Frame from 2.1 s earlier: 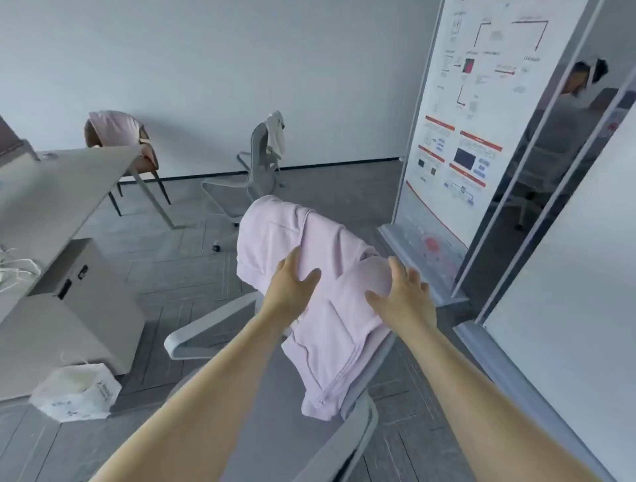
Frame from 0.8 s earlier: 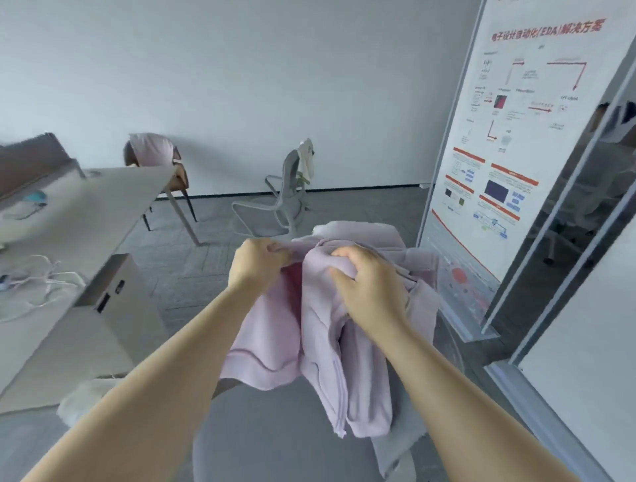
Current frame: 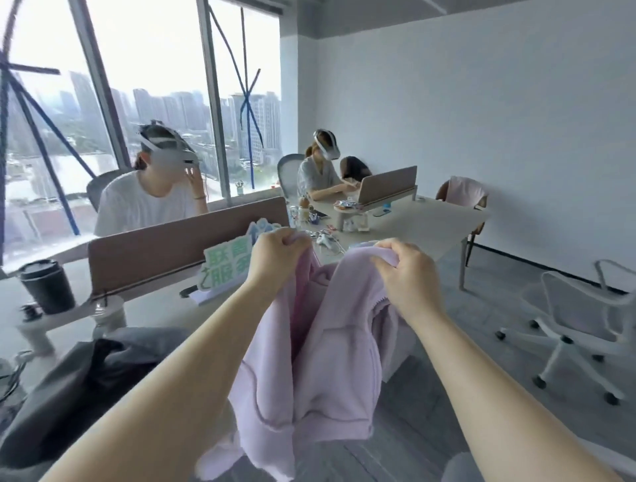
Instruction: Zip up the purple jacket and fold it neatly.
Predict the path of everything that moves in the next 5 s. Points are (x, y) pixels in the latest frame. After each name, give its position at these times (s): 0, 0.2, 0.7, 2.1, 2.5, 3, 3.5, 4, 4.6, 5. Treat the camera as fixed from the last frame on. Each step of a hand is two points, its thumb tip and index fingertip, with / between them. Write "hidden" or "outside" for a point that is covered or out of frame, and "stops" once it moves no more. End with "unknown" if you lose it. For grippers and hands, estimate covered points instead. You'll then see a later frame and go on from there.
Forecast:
purple zip-up jacket: (313, 348) (284, 306) (287, 229) (293, 298) (289, 299) (292, 303) (288, 301) (289, 305) stops
left hand: (302, 239)/(290, 252) (266, 199)/(259, 214) (255, 141)/(258, 150) (284, 286)/(281, 272) (295, 285)/(290, 278) (256, 298)/(256, 296) (295, 303)/(290, 301) (289, 321)/(281, 339) (289, 315)/(283, 324) (288, 324)/(279, 329)
right hand: (378, 255)/(373, 247) (339, 214)/(336, 209) (312, 151)/(309, 147) (327, 263)/(330, 265) (326, 278)/(315, 267) (337, 270)/(328, 264) (318, 312)/(308, 304) (313, 313)/(319, 322) (307, 320)/(309, 319) (300, 324)/(303, 327)

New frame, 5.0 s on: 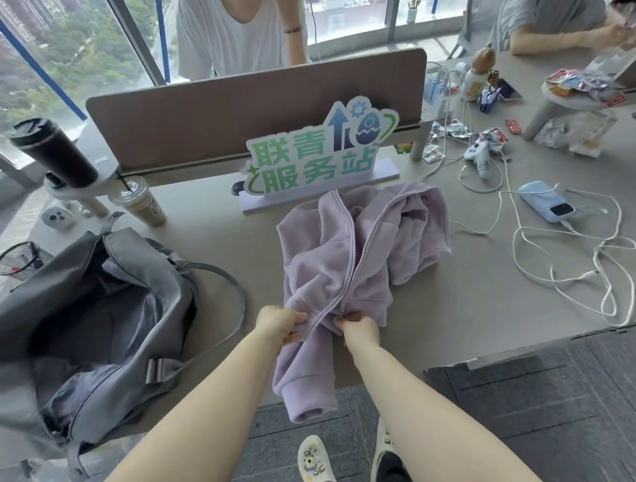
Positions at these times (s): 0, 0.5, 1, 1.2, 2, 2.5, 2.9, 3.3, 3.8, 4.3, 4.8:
purple zip-up jacket: (348, 263) (352, 262) (353, 255) (354, 253) (355, 246) (351, 246) (351, 246) (351, 250) (348, 252) (344, 263) (346, 256)
left hand: (307, 320)/(296, 316) (329, 309)/(345, 312) (364, 303)/(360, 309) (368, 299)/(362, 308) (360, 278)/(356, 261) (371, 278)/(361, 266) (371, 282)/(361, 271) (359, 291)/(367, 285) (350, 299)/(359, 288) (317, 307)/(328, 294) (347, 274)/(337, 285)
right hand: (334, 320)/(337, 327) (359, 326)/(366, 336) (368, 326)/(380, 328) (367, 338)/(377, 330) (378, 301)/(385, 295) (374, 288)/(379, 283) (372, 287)/(376, 282) (371, 288)/(382, 283) (372, 288)/(369, 292) (394, 238)/(392, 243) (362, 247)/(363, 255)

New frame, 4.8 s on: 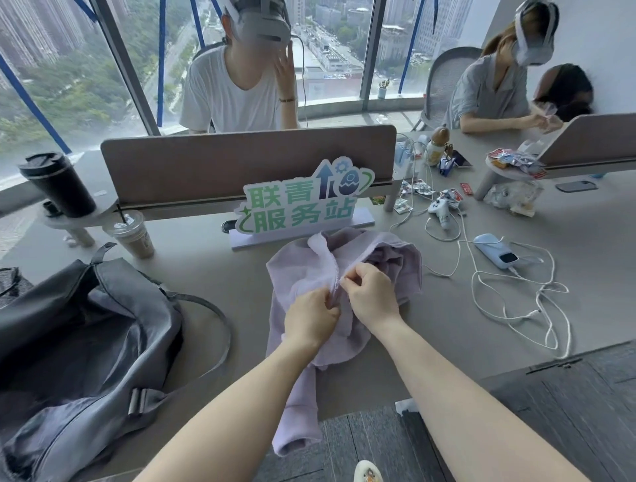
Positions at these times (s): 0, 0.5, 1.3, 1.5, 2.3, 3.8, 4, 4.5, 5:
purple zip-up jacket: (333, 288) (329, 314) (343, 300) (347, 310) (355, 305) (321, 307) (324, 312) (320, 304) (336, 284)
left hand: (333, 304)/(325, 313) (311, 308)/(304, 292) (304, 251)/(302, 245) (365, 242)/(350, 238) (366, 239)/(361, 235) (309, 268)/(306, 274) (324, 256)/(313, 258) (302, 248)/(300, 249) (312, 229)/(297, 239)
right hand: (347, 280)/(348, 287) (378, 236)/(376, 242) (414, 193)/(409, 198) (377, 208)/(377, 215) (396, 199)/(394, 207) (382, 272)/(384, 282) (379, 272)/(379, 272) (386, 265)/(382, 256) (385, 224)/(381, 226)

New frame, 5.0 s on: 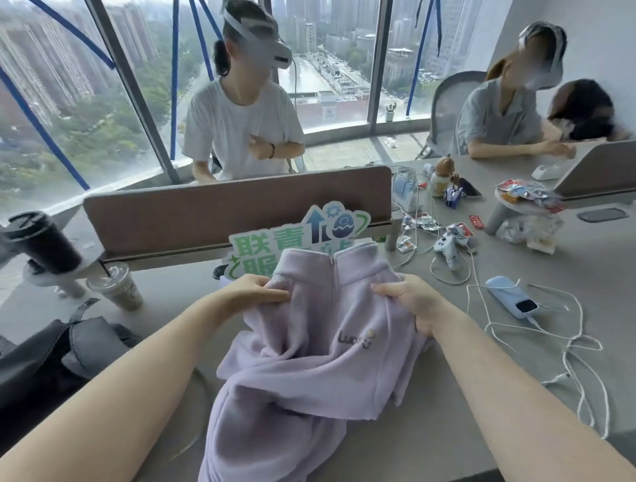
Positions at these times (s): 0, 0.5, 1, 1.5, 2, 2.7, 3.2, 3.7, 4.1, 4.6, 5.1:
purple zip-up jacket: (313, 363) (344, 312) (314, 363) (257, 371) (266, 372) (329, 310) (357, 322) (394, 294) (345, 269) (277, 275) (286, 277)
left hand: (286, 298)/(273, 305) (243, 214)/(249, 213) (226, 289)/(234, 277) (148, 281)/(181, 243) (146, 190)/(164, 167) (248, 161)/(244, 183) (340, 201)/(380, 151) (385, 76)/(374, 93) outside/(357, 5) outside outside/(167, 14)
right hand: (371, 290)/(367, 291) (412, 163)/(413, 172) (363, 215)/(380, 227) (354, 207)/(365, 206) (385, 156)/(380, 166) (405, 133)/(427, 175) (364, 101)/(357, 145) outside/(457, 3) (394, 115)/(428, 12) (377, 193)/(355, 182) (384, 150)/(367, 144)

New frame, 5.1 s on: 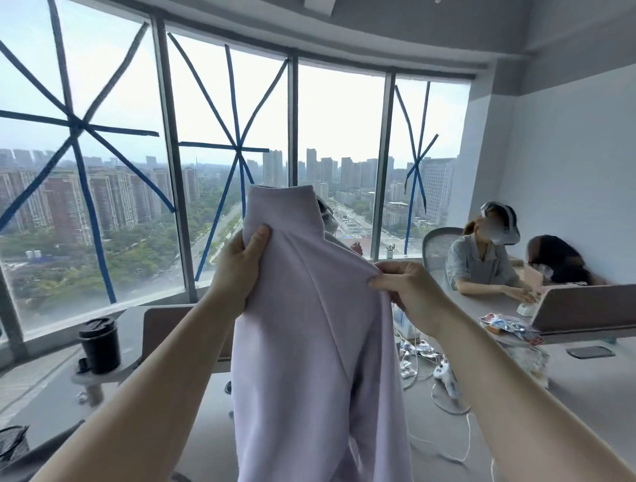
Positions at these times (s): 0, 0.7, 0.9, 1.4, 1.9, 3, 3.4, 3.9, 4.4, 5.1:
purple zip-up jacket: (313, 358) (313, 380) (315, 377) (348, 371) (365, 370) (377, 368) (378, 381) (374, 388) (376, 399) (364, 404)
left hand: (267, 224)/(274, 231) (322, 248)/(313, 245) (317, 314)/(311, 302) (299, 322)/(294, 321) (354, 369)/(346, 370) (349, 353)/(347, 331) (346, 361)/(353, 353) (333, 376)/(332, 380) (354, 381)/(353, 372) (330, 349)/(316, 355)
right hand: (367, 289)/(359, 286) (336, 271)/(334, 266) (344, 245)/(339, 239) (341, 244)/(341, 244) (357, 234)/(352, 228) (392, 232)/(397, 241) (396, 238)/(392, 235) (397, 254)/(395, 251) (375, 257)/(372, 250) (408, 263)/(405, 266)

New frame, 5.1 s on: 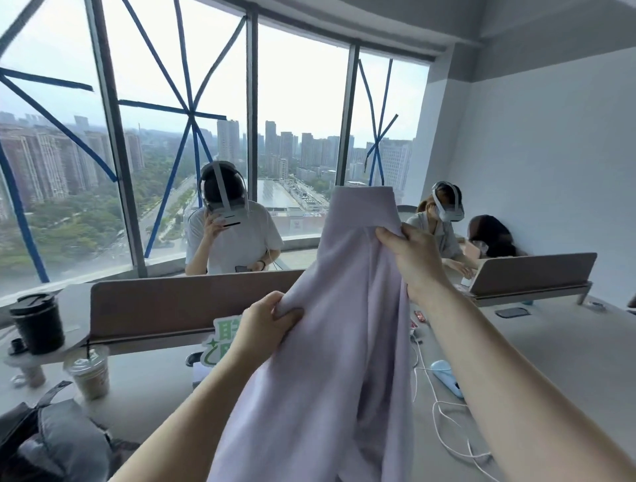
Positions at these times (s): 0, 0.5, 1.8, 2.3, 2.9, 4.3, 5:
purple zip-up jacket: (333, 358) (329, 360) (310, 411) (326, 421) (302, 447) (287, 457) (267, 459)
left hand: (299, 311)/(286, 318) (270, 340)/(274, 348) (289, 369)/(277, 381) (309, 373)/(303, 382) (285, 391)/(284, 391) (202, 456)/(205, 436) (204, 457)/(222, 442)
right hand: (376, 228)/(372, 231) (363, 227)/(362, 232) (383, 330)/(381, 336) (382, 358)/(381, 363) (316, 382)/(310, 381) outside outside

